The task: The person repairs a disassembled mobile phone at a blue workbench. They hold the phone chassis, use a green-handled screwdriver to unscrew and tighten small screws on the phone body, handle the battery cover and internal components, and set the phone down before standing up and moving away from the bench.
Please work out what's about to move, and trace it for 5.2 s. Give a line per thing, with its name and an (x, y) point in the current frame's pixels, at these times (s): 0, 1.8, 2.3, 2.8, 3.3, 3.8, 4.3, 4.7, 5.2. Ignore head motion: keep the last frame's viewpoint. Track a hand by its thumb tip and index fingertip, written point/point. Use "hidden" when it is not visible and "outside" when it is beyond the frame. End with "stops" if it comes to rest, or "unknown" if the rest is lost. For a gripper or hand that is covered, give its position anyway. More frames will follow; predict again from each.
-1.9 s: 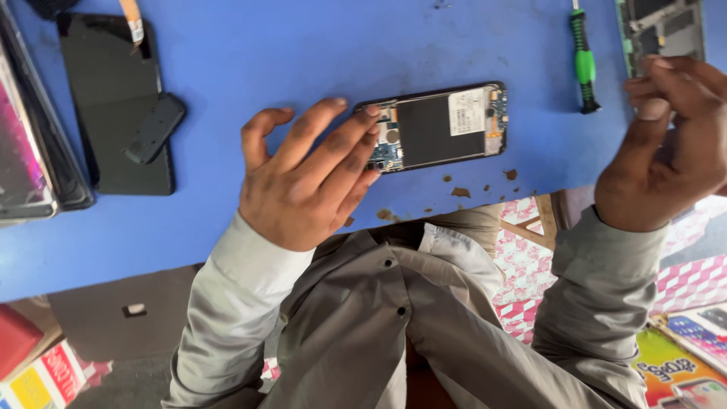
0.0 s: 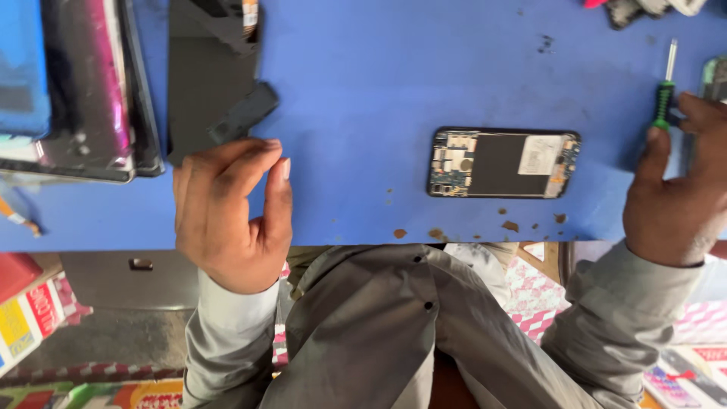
green and black screwdriver: (663, 102) (592, 215) (682, 166) (694, 203) (704, 175) (648, 208) (595, 239) (597, 245) (605, 232)
narrow black plastic speaker cover: (244, 112) (244, 112) (244, 112) (244, 112) (268, 120) (287, 126) (517, 240) (537, 251) (558, 237)
left hand: (283, 155)/(273, 149) (454, 208)/(456, 167) (459, 209)/(454, 173) (275, 168)/(261, 135) (268, 151)/(256, 119) (290, 152)/(279, 119) (493, 257)/(508, 234) (499, 273)/(521, 264) (536, 277)/(571, 237)
right hand: (660, 153)/(676, 122) (543, 193)/(573, 149) (626, 211)/(647, 162) (699, 215)/(670, 166) (676, 201)/(663, 177) (669, 176)/(659, 157) (520, 256)/(552, 240) (529, 266)/(552, 250) (531, 250)/(557, 242)

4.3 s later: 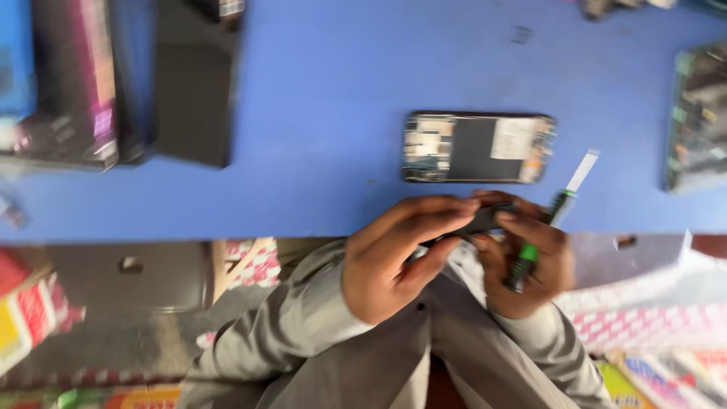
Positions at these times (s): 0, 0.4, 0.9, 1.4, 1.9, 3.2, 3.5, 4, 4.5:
green and black screwdriver: (552, 218) (548, 225) (555, 212) (689, 206) (672, 128) (674, 139) (642, 164) (573, 223) (609, 210)
narrow black plastic speaker cover: (477, 220) (498, 232) (518, 217) (515, 203) (544, 161) (553, 162) (559, 162) (547, 152) (545, 157)
left hand: (453, 236)/(461, 209) (461, 254)/(479, 242) (495, 256)/(523, 211) (496, 233)/(533, 169) (517, 204)/(564, 123) (521, 187)/(550, 139) (523, 170)/(545, 135) (517, 169)/(545, 129) (507, 173)/(532, 130)
right hand: (487, 241)/(517, 224) (495, 250)/(518, 235) (499, 236)/(522, 226) (644, 189)/(638, 174) (623, 134)/(622, 131) (625, 139)/(626, 130) (549, 177)/(582, 168) (516, 209)/(525, 210) (555, 202)/(550, 200)

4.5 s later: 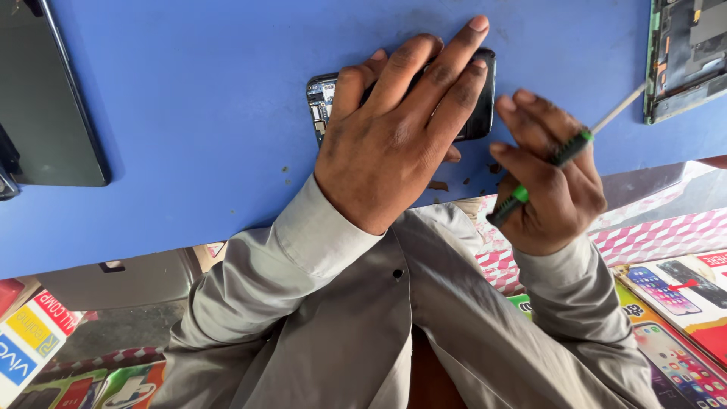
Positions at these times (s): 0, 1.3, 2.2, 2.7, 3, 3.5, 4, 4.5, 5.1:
green and black screwdriver: (569, 152) (549, 136) (624, 114) hidden hidden hidden (611, 167) (619, 145) (637, 99)
left hand: (448, 122)/(465, 65) (357, 154)/(301, 83) (352, 139)/(296, 71) (311, 141)/(301, 118) (290, 152)/(279, 130) (244, 178)/(253, 168) (249, 175)/(244, 175) (308, 169)/(299, 171) (320, 151)/(287, 119)
right hand: (508, 149)/(500, 149) (505, 146)/(504, 155) (597, 98)/(595, 104) unknown

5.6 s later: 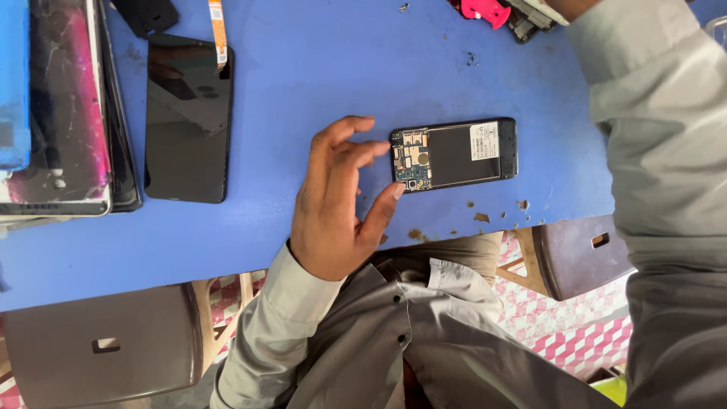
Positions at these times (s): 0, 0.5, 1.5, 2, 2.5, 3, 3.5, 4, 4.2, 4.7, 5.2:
green and black screwdriver: hidden hidden (515, 271) (497, 273) (495, 269) (524, 249) (515, 226) (608, 164) (610, 154) (604, 192) (605, 194)
black camera cover with fingerprint sensor: hidden hidden (462, 284) (449, 290) (437, 280) (443, 285) (436, 281) (406, 163) (405, 164) (404, 171) (404, 171)
left hand: (397, 188)/(380, 145) (400, 181)/(376, 130) (459, 331)/(444, 241) (420, 295)/(430, 248) (424, 292)/(414, 235) (436, 322)/(441, 264) (426, 311)/(430, 246) (405, 208)/(393, 133) (403, 211)/(392, 133) (407, 220)/(404, 144) (404, 219)/(403, 154)

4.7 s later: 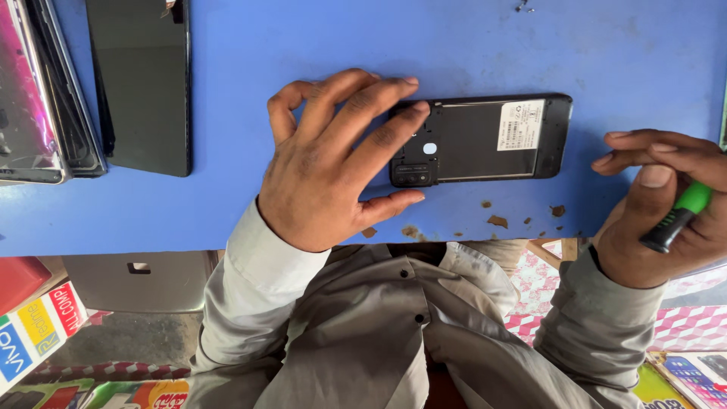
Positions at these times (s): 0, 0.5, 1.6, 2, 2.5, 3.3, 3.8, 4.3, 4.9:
opened black phone chassis with white label: (479, 140) (479, 140) (479, 140) (479, 140) (479, 140) (479, 140) (482, 140) (484, 144) (494, 183)
green and black screwdriver: (693, 200) (695, 202) (549, 196) (487, 196) (536, 196) (589, 178) (591, 145) (583, 127) (648, 204)
black camera cover with fingerprint sensor: (416, 144) (416, 144) (421, 141) (421, 142) (425, 137) (428, 143) (423, 140) (419, 144) (425, 188)
left hand: (415, 203)/(417, 112) (410, 201)/(414, 124) (411, 230)/(417, 124) (411, 233)/(407, 127) (419, 201)/(406, 126) (425, 203)/(425, 133) (419, 193)/(428, 128) (418, 185)/(412, 86) (443, 170)/(439, 135)
right hand: (659, 163)/(658, 159) (655, 163)/(654, 159) (473, 199)/(483, 200) (443, 210)/(432, 201) (474, 191)/(469, 197) (549, 178)/(524, 179) (486, 159)/(526, 135) (488, 188)/(516, 120) (489, 189)/(557, 178)

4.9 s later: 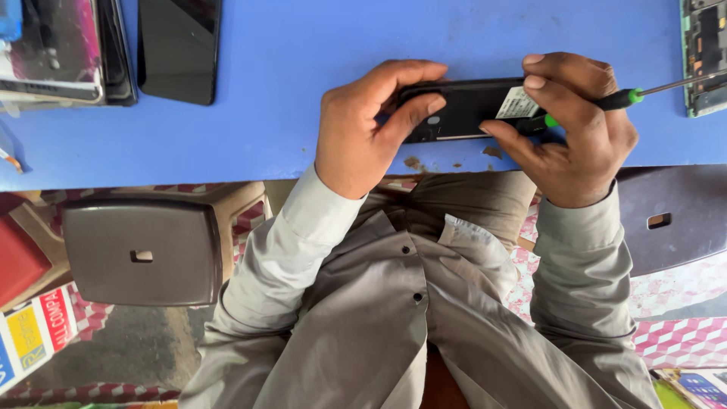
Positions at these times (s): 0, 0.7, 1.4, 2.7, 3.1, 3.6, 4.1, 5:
opened black phone chassis with white label: (483, 109) (486, 117) (491, 118) (515, 115) (510, 102) (496, 95) (480, 67) (474, 63)
green and black screwdriver: (613, 101) (615, 89) (620, 97) (637, 88) (630, 69) (611, 43) (663, 10) (626, 14)
black camera cover with fingerprint sensor: (423, 117) hidden hidden (454, 104) (446, 94) (435, 93) (421, 82) (419, 79)
left hand: (438, 101)/(433, 63) (451, 125)/(451, 88) (460, 136)/(458, 88) (452, 124)/(443, 58) (457, 123)/(438, 11) (437, 144)/(442, 32) (421, 131)/(414, 38) (420, 136)/(418, 37)
right hand: (479, 121)/(535, 82) (524, 119)/(550, 109) (527, 113)/(553, 106) (567, 106)/(593, 95) (560, 93)/(580, 86) (548, 51)/(566, 46) (597, 0)/outside (533, 61)/(558, 28)

